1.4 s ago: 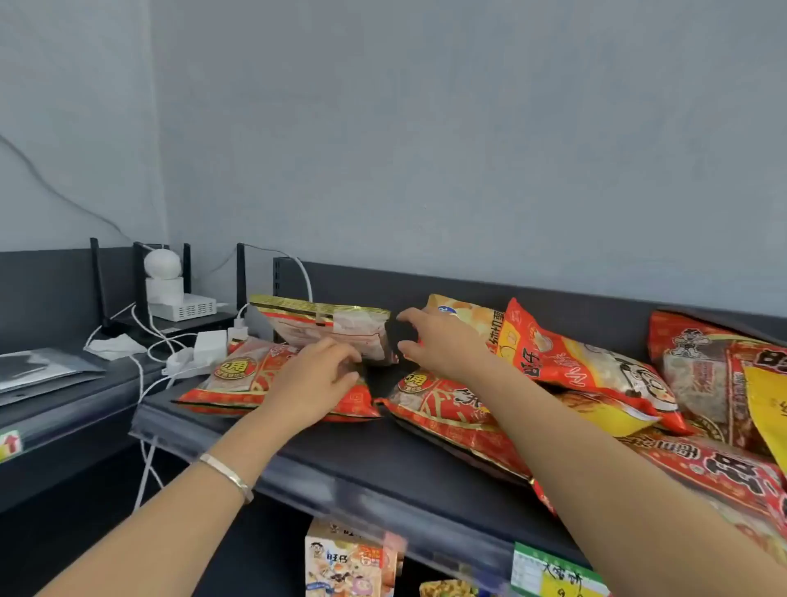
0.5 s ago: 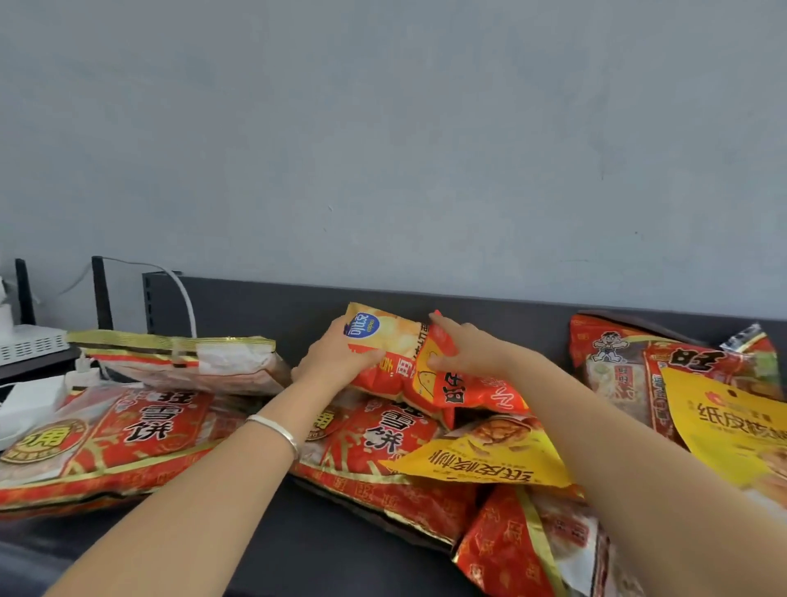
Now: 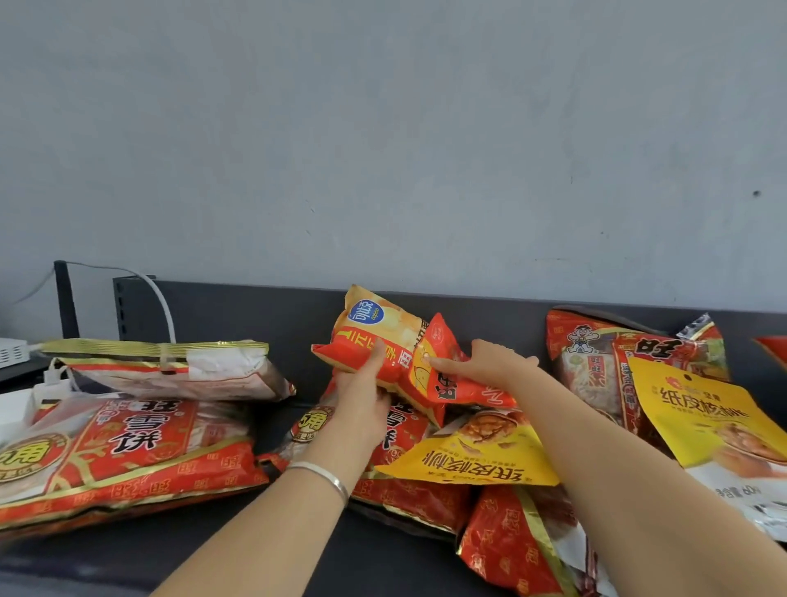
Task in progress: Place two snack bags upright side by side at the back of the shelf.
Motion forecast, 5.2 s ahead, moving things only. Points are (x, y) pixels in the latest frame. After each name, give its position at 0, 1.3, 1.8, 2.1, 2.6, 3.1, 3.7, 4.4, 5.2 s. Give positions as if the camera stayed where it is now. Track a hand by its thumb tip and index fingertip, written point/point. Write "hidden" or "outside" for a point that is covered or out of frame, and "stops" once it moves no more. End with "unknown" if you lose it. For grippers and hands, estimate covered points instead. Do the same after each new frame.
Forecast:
yellow chip bag with red stripe: (379, 345) (403, 336) (425, 351) (473, 282) outside outside outside outside outside
red snack pouch with cartoon face: (465, 379) (479, 382) (500, 395) (580, 309) outside outside outside outside outside
left hand: (387, 338)/(373, 347) (430, 352)/(370, 325) (442, 355)/(403, 335) (499, 288)/(451, 268) outside outside outside outside outside
right hand: (429, 358)/(466, 357) (474, 363)/(463, 323) (483, 384)/(500, 384) (573, 269)/(597, 302) outside outside outside outside outside

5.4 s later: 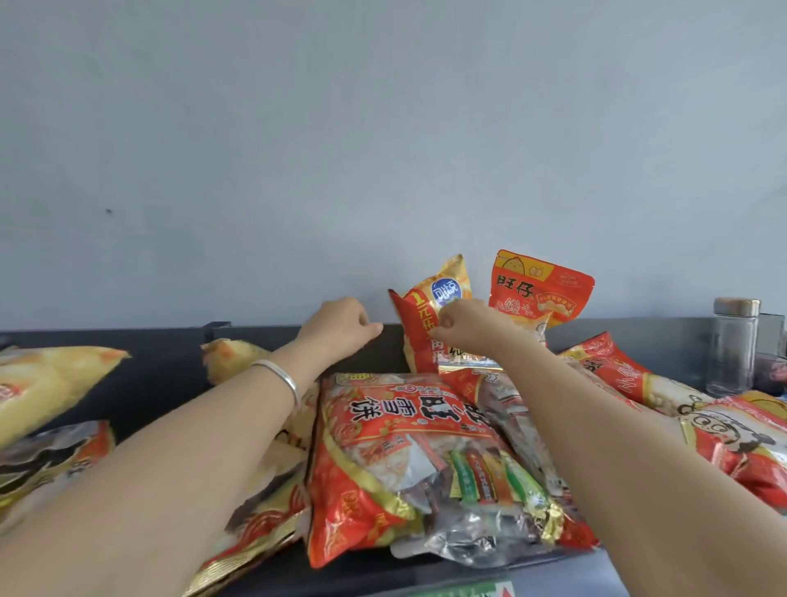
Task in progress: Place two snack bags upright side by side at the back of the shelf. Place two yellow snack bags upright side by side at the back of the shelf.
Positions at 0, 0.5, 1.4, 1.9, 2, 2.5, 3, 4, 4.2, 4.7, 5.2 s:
yellow chip bag with red stripe: (242, 369) (280, 393) (252, 354) (256, 340) (273, 333) (284, 332) (261, 378) (246, 366) stops
yellow chip bag with red stripe: (47, 385) (47, 385) (47, 385) (47, 385) (47, 385) (47, 385) (47, 385) (39, 404) (27, 407) (51, 359) (227, 325)
clear rice cracker bag with gold edges: (256, 511) (256, 511) (256, 511) (256, 511) (256, 511) (225, 536) (240, 540) (223, 541) stops
left hand: (381, 320)/(365, 338) (236, 355)/(242, 319) (219, 374)/(181, 329) (234, 352)/(215, 322) (237, 380)/(237, 357) (248, 462)/(254, 447) (210, 418)/(211, 392) outside/(11, 331) outside outside (151, 355)/(126, 333)
right hand: (432, 326)/(444, 335) (274, 382)/(289, 342) (266, 299)/(273, 302) (221, 333)/(258, 318) (248, 326)/(297, 312) (272, 325)/(321, 303) (258, 384)/(305, 364) (74, 344)/(149, 336) (27, 350)/(125, 346) outside/(72, 332) (179, 334)/(244, 309)

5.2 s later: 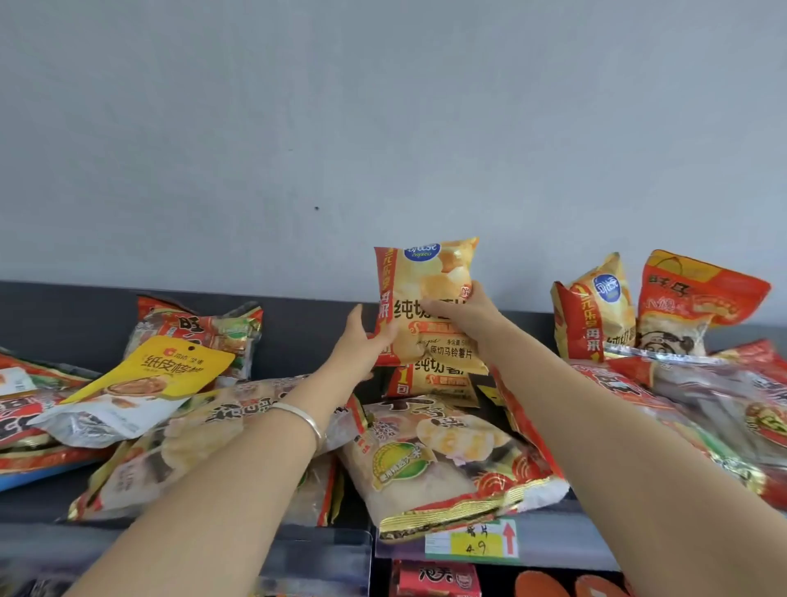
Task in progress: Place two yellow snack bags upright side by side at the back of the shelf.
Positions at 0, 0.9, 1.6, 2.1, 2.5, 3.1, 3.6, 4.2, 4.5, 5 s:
yellow chip bag with red stripe: (427, 302) (449, 342) (476, 319) (438, 323) (423, 330) (428, 325) (433, 344) (443, 363) (444, 363) (456, 369)
clear rice cracker bag with gold edges: (443, 465) (428, 468) (427, 420) (319, 346) (342, 396) (325, 396) (276, 377) stops
left hand: (399, 319)/(364, 302) (390, 395)/(342, 400) (390, 364)/(368, 350) (281, 266)/(239, 250) (288, 353)/(254, 328) (372, 416)/(387, 390) (421, 365)/(395, 335) (448, 375)/(399, 328) (483, 360)/(468, 316) (570, 400)/(537, 413)
right hand: (414, 305)/(445, 290) (437, 342)/(478, 317) (456, 318)/(501, 301) (417, 319)/(468, 291) (408, 333)/(461, 301) (412, 331)/(464, 295) (426, 353)/(457, 329) (461, 356)/(478, 331) (496, 351)/(497, 324) (596, 377)/(620, 388)

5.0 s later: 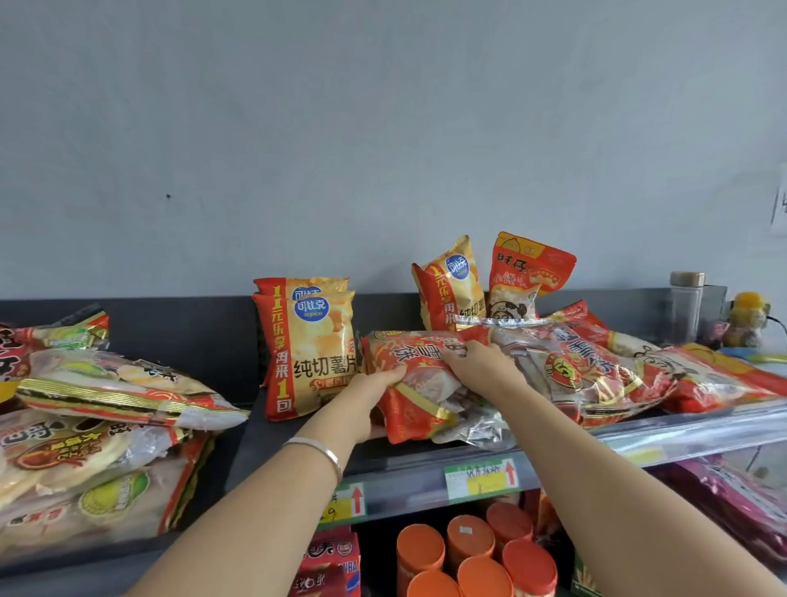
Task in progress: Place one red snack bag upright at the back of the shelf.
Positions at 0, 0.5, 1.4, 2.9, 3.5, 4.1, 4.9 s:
large red rice cracker bag: (424, 382) (442, 357) (415, 309) outside outside outside outside
left hand: (415, 368)/(395, 384) (443, 353)/(410, 340) (396, 322)/(364, 309) outside outside outside outside
right hand: (440, 346)/(465, 353) (466, 332)/(470, 343) (422, 290)/(441, 304) outside outside outside outside

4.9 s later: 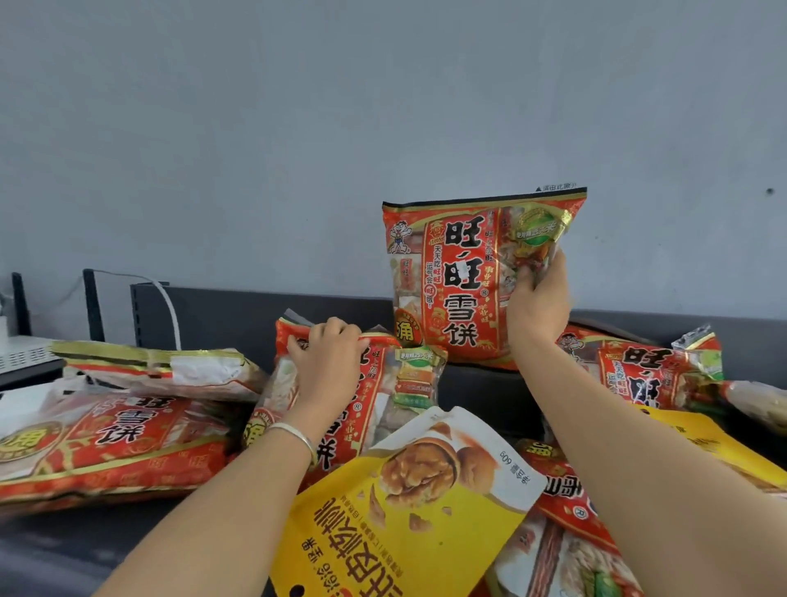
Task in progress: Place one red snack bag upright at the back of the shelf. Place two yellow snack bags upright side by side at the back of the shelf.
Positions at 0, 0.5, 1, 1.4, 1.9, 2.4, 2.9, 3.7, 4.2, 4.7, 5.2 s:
large red rice cracker bag: (477, 279) (405, 311) (380, 304) (360, 300) stops
large red rice cracker bag: (344, 400) (364, 387) (353, 388) (348, 391) (347, 400) stops
yellow walnut pouch: (406, 511) (406, 511) (406, 511) (406, 511) (378, 475) (497, 371) (572, 396) (542, 354) outside outside outside
yellow walnut pouch: (719, 449) (719, 449) (719, 449) (719, 449) (719, 449) (719, 449) (719, 449) (696, 426) outside hidden outside
left hand: (364, 335)/(359, 333) (371, 330)/(356, 305) (409, 362)/(393, 326) (408, 360)/(398, 331) (374, 392)/(383, 382) (456, 400)/(415, 384) (586, 427)/(571, 411) (551, 365)/(540, 367) outside outside outside
right hand: (531, 265)/(540, 247) (451, 359)/(443, 352) (440, 326)/(415, 341) (422, 367)/(450, 404) (439, 405)/(444, 414) (581, 399)/(584, 390) (736, 405)/(747, 416) (761, 406)/(749, 413) outside unknown

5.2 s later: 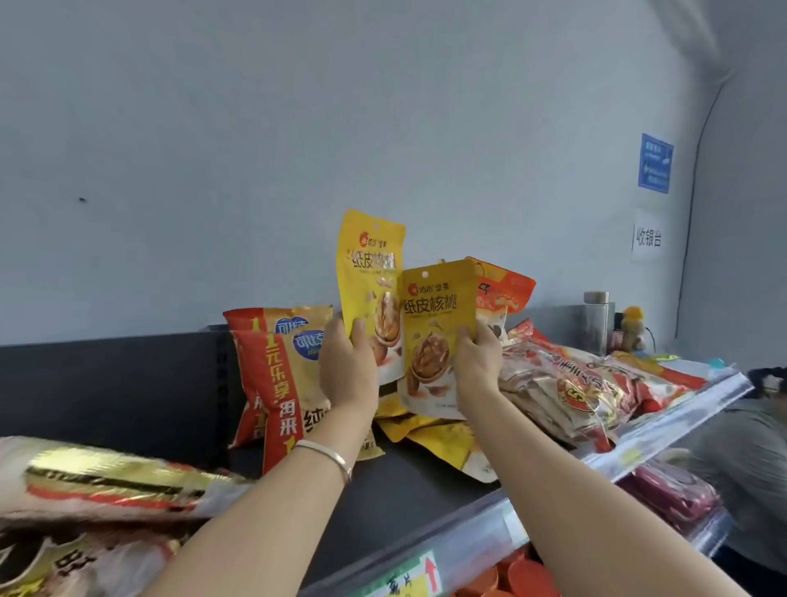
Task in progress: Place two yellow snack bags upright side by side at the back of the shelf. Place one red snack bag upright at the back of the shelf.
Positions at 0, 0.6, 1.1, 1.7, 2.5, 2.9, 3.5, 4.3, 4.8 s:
yellow walnut pouch: (371, 295) (382, 335) (369, 361) (369, 361) hidden hidden hidden hidden hidden
yellow walnut pouch: (437, 338) (405, 336) (399, 342) (399, 342) (399, 342) (399, 342) hidden hidden hidden
large red rice cracker bag: (566, 391) (566, 391) (566, 391) (555, 390) (488, 331) (259, 379) hidden hidden hidden
left hand: (352, 314)/(359, 308) (388, 370)/(368, 333) (468, 352)/(451, 314) (572, 363)/(514, 393) (462, 312)/(434, 306) (66, 356)/(92, 368) unknown
right hand: (467, 328)/(449, 326) (400, 353)/(392, 356) (461, 341)/(446, 321) (550, 367)/(539, 367) (530, 308)/(522, 341) (338, 351)/(331, 357) outside unknown

